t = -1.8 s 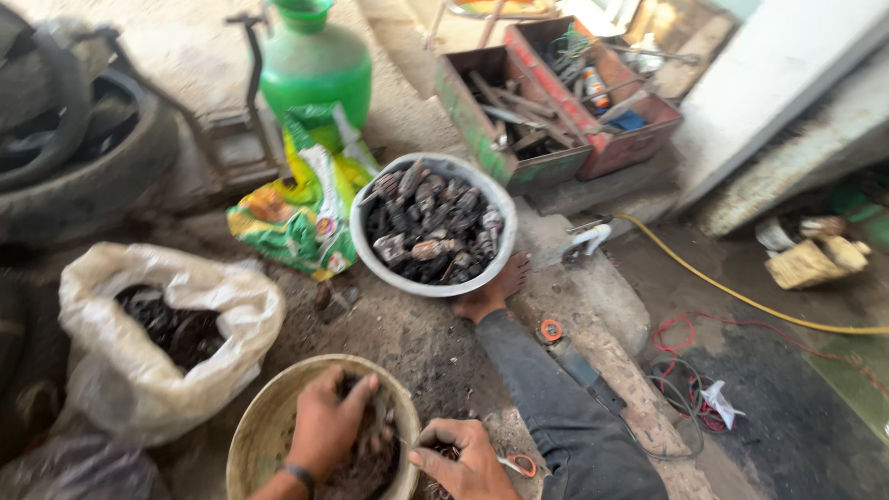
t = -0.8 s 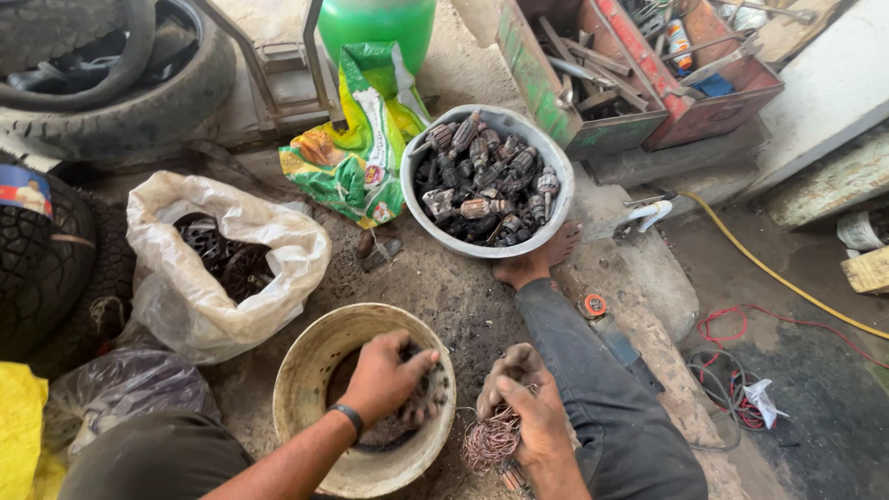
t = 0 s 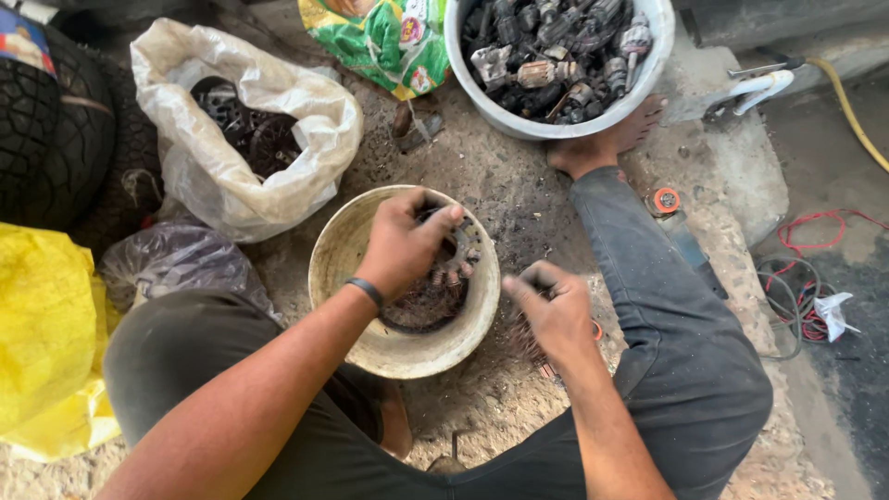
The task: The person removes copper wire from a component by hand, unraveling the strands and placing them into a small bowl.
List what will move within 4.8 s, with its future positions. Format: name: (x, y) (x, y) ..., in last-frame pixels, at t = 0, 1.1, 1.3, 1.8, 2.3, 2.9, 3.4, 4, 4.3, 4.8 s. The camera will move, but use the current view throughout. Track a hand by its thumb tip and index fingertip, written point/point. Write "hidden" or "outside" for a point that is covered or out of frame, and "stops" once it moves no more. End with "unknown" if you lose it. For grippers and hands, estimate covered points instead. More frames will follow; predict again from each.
toothed metal stator ring: (444, 236) (441, 260) (457, 263) (452, 257) (447, 240) (460, 248) (471, 263) (471, 257) (442, 227) (447, 282)
tangled copper wire bundle: (529, 325) (540, 319) (518, 345) (517, 330) (517, 325) (499, 307) (503, 308) (498, 319) (495, 326) (489, 341)
left hand: (457, 209)/(452, 216) (460, 232)/(441, 239) (473, 234)/(464, 239) (465, 227)/(460, 233) (460, 213)/(445, 224) (470, 226)/(445, 205) (483, 248)/(469, 232) (481, 252)/(469, 230) (454, 222)/(451, 222) (465, 260)/(442, 268)
right hand: (505, 283)/(511, 295) (526, 274)/(523, 254) (489, 305)/(487, 266) (499, 284)/(495, 281) (512, 283)/(508, 281) (490, 270)/(490, 270) (495, 268)/(494, 261) (491, 263)/(492, 258) (482, 267)/(502, 235) (457, 317)/(463, 304)

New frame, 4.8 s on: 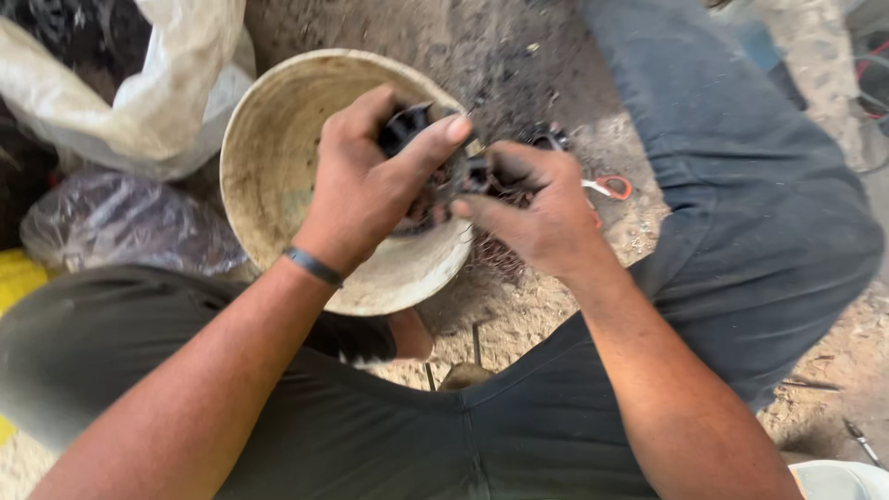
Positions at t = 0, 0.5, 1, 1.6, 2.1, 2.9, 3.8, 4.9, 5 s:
toothed metal stator ring: (436, 161) (441, 150) (438, 154) (429, 146) (413, 128) (421, 152) (459, 178) (454, 164) (452, 160)
tangled copper wire bundle: (500, 236) (513, 243) (540, 230) (541, 232) (543, 224) (569, 219) (572, 224) (546, 216) (544, 215)
left hand: (459, 126)/(429, 141) (451, 106)/(438, 135) (470, 114)/(451, 136) (445, 99)/(442, 128) (434, 82)/(425, 110) (460, 116)/(435, 130) (487, 138)/(452, 156) (455, 111)/(455, 142) (463, 114)/(456, 145)
right hand: (455, 208)/(464, 190) (485, 207)/(481, 199) (533, 190)/(528, 194) (530, 172)/(531, 185) (530, 173)/(531, 184) (588, 164)/(594, 184) (627, 131)/(617, 145) (518, 188)/(517, 181) (525, 183)/(522, 179)

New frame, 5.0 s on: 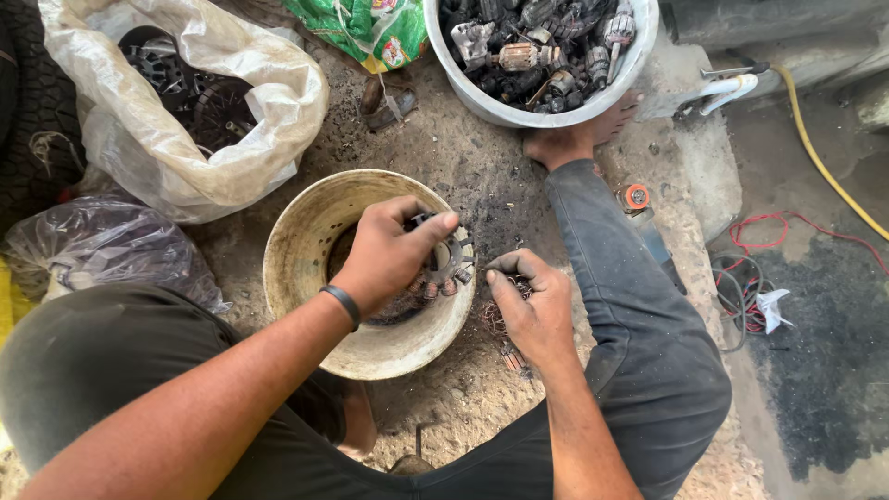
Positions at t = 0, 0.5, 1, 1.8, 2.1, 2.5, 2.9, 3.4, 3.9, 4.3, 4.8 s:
toothed metal stator ring: (439, 251) (423, 236) (410, 216) (399, 197) (386, 205) (362, 185) (412, 217) (426, 270) (450, 301) (450, 335) (412, 230)
tangled copper wire bundle: (506, 306) (495, 308) (512, 321) (536, 318) (553, 295) (566, 293) (570, 294) (577, 296) (534, 257) (539, 300) (537, 320)
left hand: (452, 219)/(443, 241) (440, 203)/(413, 220) (416, 181)/(412, 197) (402, 160)/(392, 183) (397, 167)/(385, 187) (381, 147)/(361, 170) (424, 183)/(413, 194) (457, 241)/(440, 247) (496, 291)/(476, 285) (499, 325)/(460, 324) (435, 204)/(418, 215)
right hand: (492, 278)/(489, 274) (476, 284)/(480, 277) (497, 271)/(496, 270) (526, 269)/(524, 268) (560, 242)/(560, 244) (586, 240)/(589, 242) (643, 246)/(646, 270) (666, 247)/(662, 277) (600, 264)/(570, 234) (575, 296)/(534, 270) (526, 285)/(522, 261)

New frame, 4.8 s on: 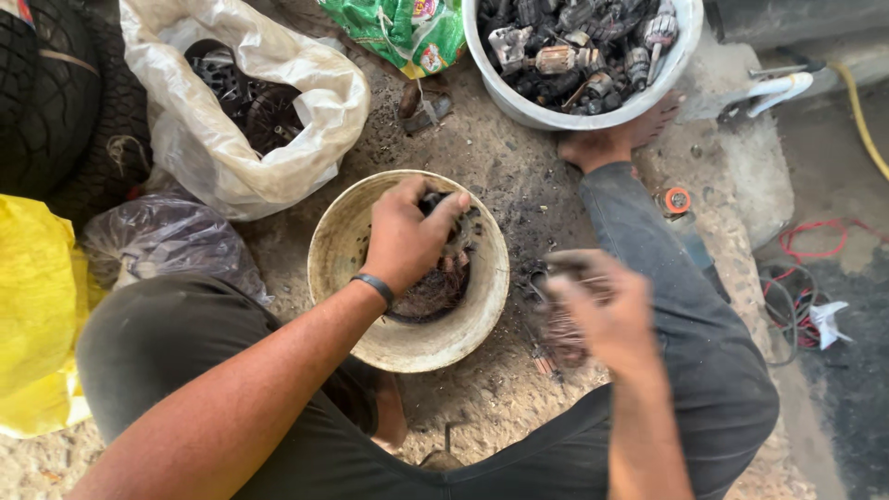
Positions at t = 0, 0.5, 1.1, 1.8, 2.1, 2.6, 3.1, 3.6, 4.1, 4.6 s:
toothed metal stator ring: (442, 225) (466, 240) (455, 239) (464, 237) (447, 219) (459, 242) (457, 225) (446, 224) (472, 248) (470, 250)
tangled copper wire bundle: (567, 317) (522, 303) (552, 286) (532, 302) (522, 318) (553, 289) (571, 299) (533, 298) (527, 307) (538, 299)
left hand: (466, 199)/(448, 210) (471, 199)/(469, 216) (471, 206)/(466, 218) (474, 199)/(467, 217) (452, 182)/(457, 200) (472, 205)/(467, 217) (454, 182)/(457, 206) (447, 181)/(445, 199) (477, 208)/(476, 226) (481, 211)/(480, 232)
right hand: (556, 281)/(552, 257) (502, 277)/(508, 280) (584, 252)/(587, 270) (520, 272)/(522, 277) (515, 266)/(515, 285) (565, 231)/(566, 244) (601, 254)/(614, 260) (519, 278)/(543, 219) (518, 281)/(505, 268) (522, 261)/(519, 267)

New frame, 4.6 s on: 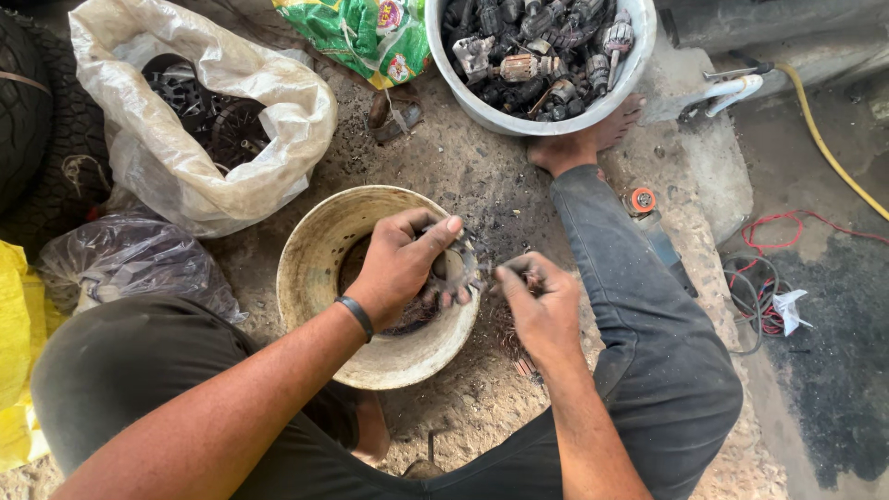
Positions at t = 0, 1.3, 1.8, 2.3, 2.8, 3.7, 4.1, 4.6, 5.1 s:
toothed metal stator ring: (447, 264) (440, 246) (433, 236) (440, 250) (426, 243) (425, 251) (418, 220) (434, 239) (437, 239)
tangled copper wire bundle: (517, 308) (516, 306) (509, 316) (535, 292) (527, 303) (528, 311) (556, 306) (537, 304) (498, 322)
left hand: (456, 225)/(456, 246) (435, 206)/(438, 226) (438, 193)/(437, 215) (438, 209)/(446, 230) (431, 205)/(433, 222) (444, 218)/(433, 230) (411, 182)/(414, 201) (443, 206)/(438, 219) (441, 192)/(439, 212)
right hand: (500, 272)/(498, 278) (479, 306)/(481, 275) (482, 294)/(482, 295) (508, 267)/(513, 271) (498, 283)/(506, 290) (541, 277)/(540, 283) (581, 247)/(585, 259) (526, 277)/(524, 229) (468, 302)/(466, 279)

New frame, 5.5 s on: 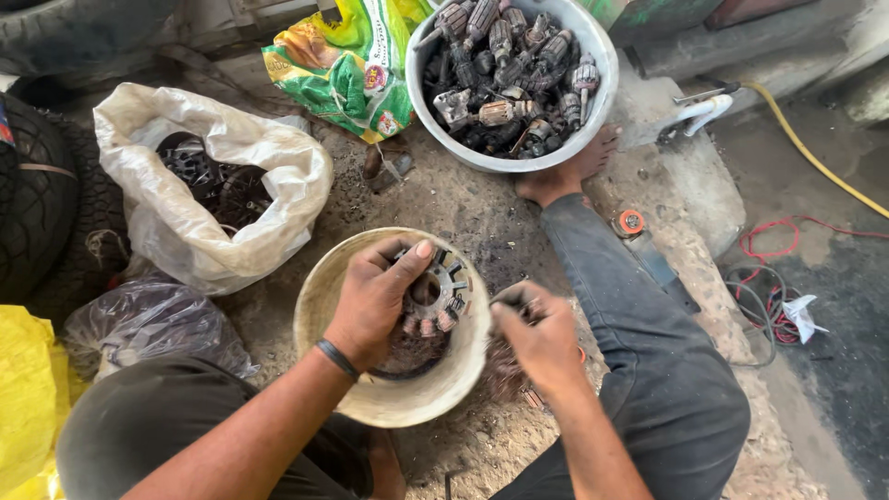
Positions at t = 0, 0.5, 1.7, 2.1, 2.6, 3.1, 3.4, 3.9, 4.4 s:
toothed metal stator ring: (429, 286) (435, 294) (387, 245) (414, 280) (426, 288) (429, 283) (425, 281) (408, 268) (415, 263)
tangled copper wire bundle: (508, 353) (486, 378) (548, 345) (549, 325) (507, 341) (522, 336) (535, 355) (530, 365) (547, 327)
left hand: (429, 244)/(437, 258) (441, 254)/(437, 271) (367, 206)/(375, 227) (414, 245)/(413, 264) (441, 256)/(436, 272) (427, 246)/(429, 267) (428, 246)/(422, 267) (409, 231)/(408, 250) (421, 235)/(408, 260)
right hand: (495, 309)/(491, 307) (469, 344)/(464, 338) (542, 305)/(535, 296) (523, 308)/(527, 267) (485, 326)/(486, 317) (495, 315)/(499, 319) (516, 324)/(524, 334) (499, 348)/(511, 352) (574, 297)/(588, 313)

